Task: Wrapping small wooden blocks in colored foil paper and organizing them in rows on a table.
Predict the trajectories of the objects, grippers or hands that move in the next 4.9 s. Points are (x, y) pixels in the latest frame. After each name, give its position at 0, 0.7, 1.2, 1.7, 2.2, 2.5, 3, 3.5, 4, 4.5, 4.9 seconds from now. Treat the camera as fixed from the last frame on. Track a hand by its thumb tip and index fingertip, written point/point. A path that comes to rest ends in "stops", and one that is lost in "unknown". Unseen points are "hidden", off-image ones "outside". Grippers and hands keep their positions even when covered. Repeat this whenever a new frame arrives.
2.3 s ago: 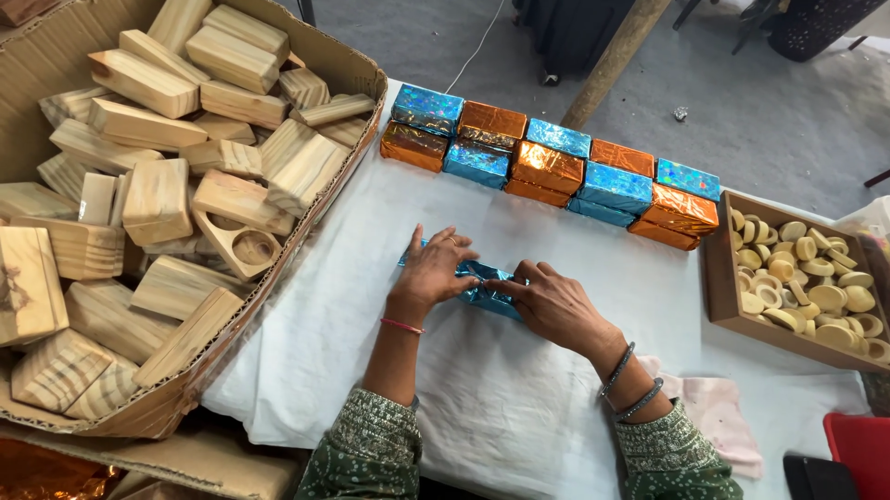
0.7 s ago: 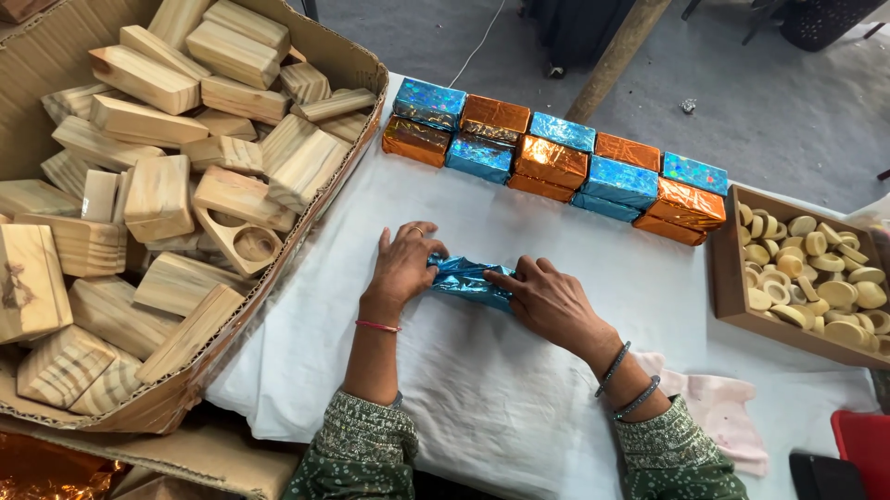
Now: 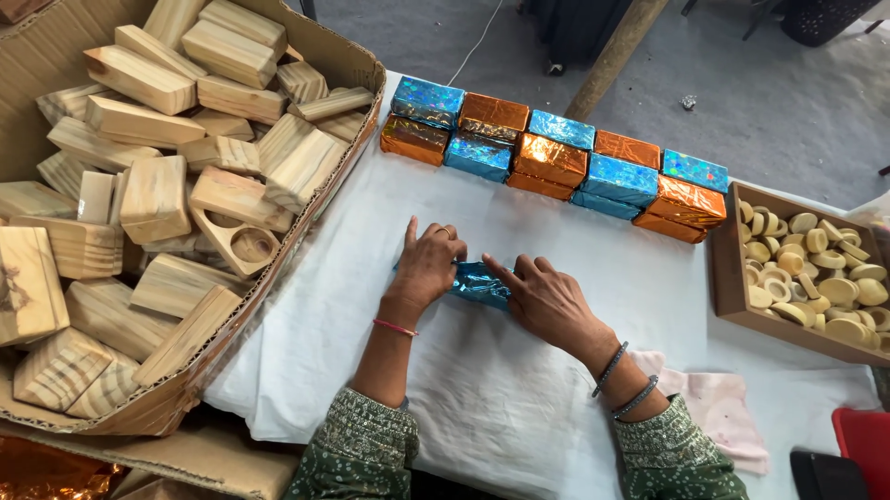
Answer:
wooden block in blue foil: (483, 283) (485, 287) (482, 284) (482, 286) (480, 281) (481, 283) (484, 285) (487, 284) (501, 285) (507, 290) (505, 293)
left hand: (451, 263)/(461, 263) (464, 283)/(463, 280) (458, 269)/(461, 270) (451, 266)/(467, 275) (442, 275)/(415, 234) (421, 249)/(423, 243) (424, 227)/(421, 238) (447, 245)/(446, 240) (474, 241)/(476, 232) (508, 243)/(513, 242) (512, 244)/(513, 244)
right hand: (512, 296)/(483, 261) (507, 296)/(487, 270) (504, 295)/(477, 280) (507, 291)/(482, 261) (506, 292)/(481, 270) (506, 291)/(480, 271) (508, 291)/(481, 273) (509, 292)/(484, 272) (515, 291)/(512, 271) (519, 296)/(504, 279) (505, 289)/(520, 255)

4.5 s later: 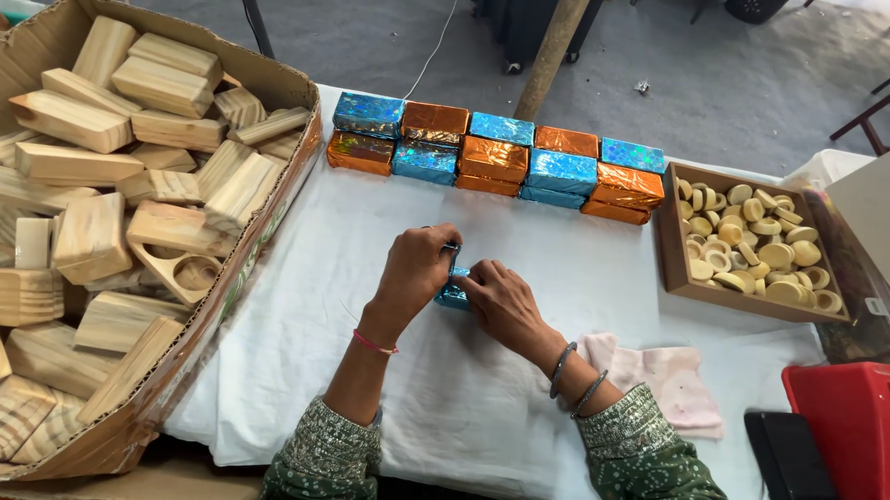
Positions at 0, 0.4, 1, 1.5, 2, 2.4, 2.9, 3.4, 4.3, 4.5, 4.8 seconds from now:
left hand: (451, 245)/(456, 242) (458, 245)/(460, 244) (420, 312)/(418, 294) (426, 290)/(422, 291) (431, 288)/(429, 269) (431, 286)/(430, 277) (425, 283)/(423, 278) (409, 242)/(367, 239) (420, 257)/(421, 220) (433, 256)/(438, 221) (447, 252)/(456, 223)
right hand: (473, 295)/(456, 280) (457, 289)/(469, 254) (451, 301)/(465, 273) (451, 302)/(464, 276) (450, 304)/(454, 263) (446, 305)/(435, 272) (431, 294)/(441, 282) (437, 292)/(446, 284) (430, 297)/(451, 269) (448, 298)/(456, 254) (473, 287)/(464, 256)

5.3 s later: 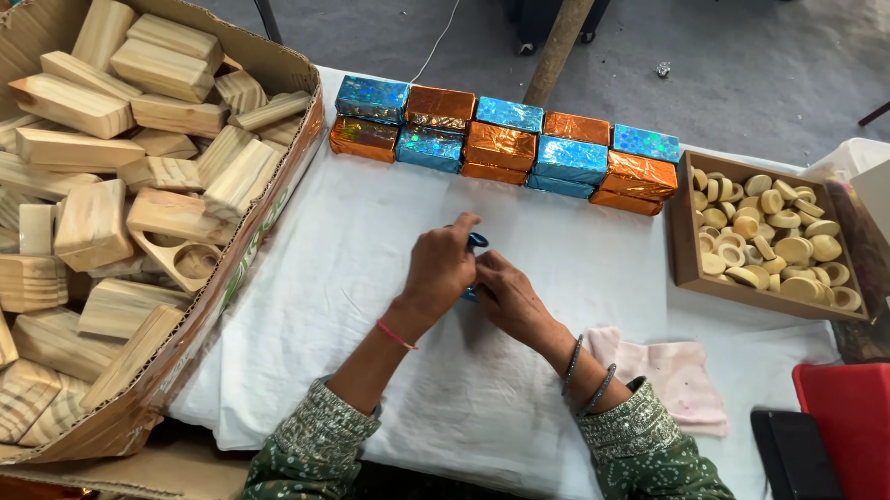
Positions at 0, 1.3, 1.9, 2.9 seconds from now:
left hand: (467, 245)/(475, 217) (503, 335)/(500, 294) (493, 326)/(483, 300) (495, 322)/(481, 283)
right hand: (479, 287)/(469, 275) (479, 265)/(481, 261) (482, 264)/(480, 258) (518, 290)/(499, 282)

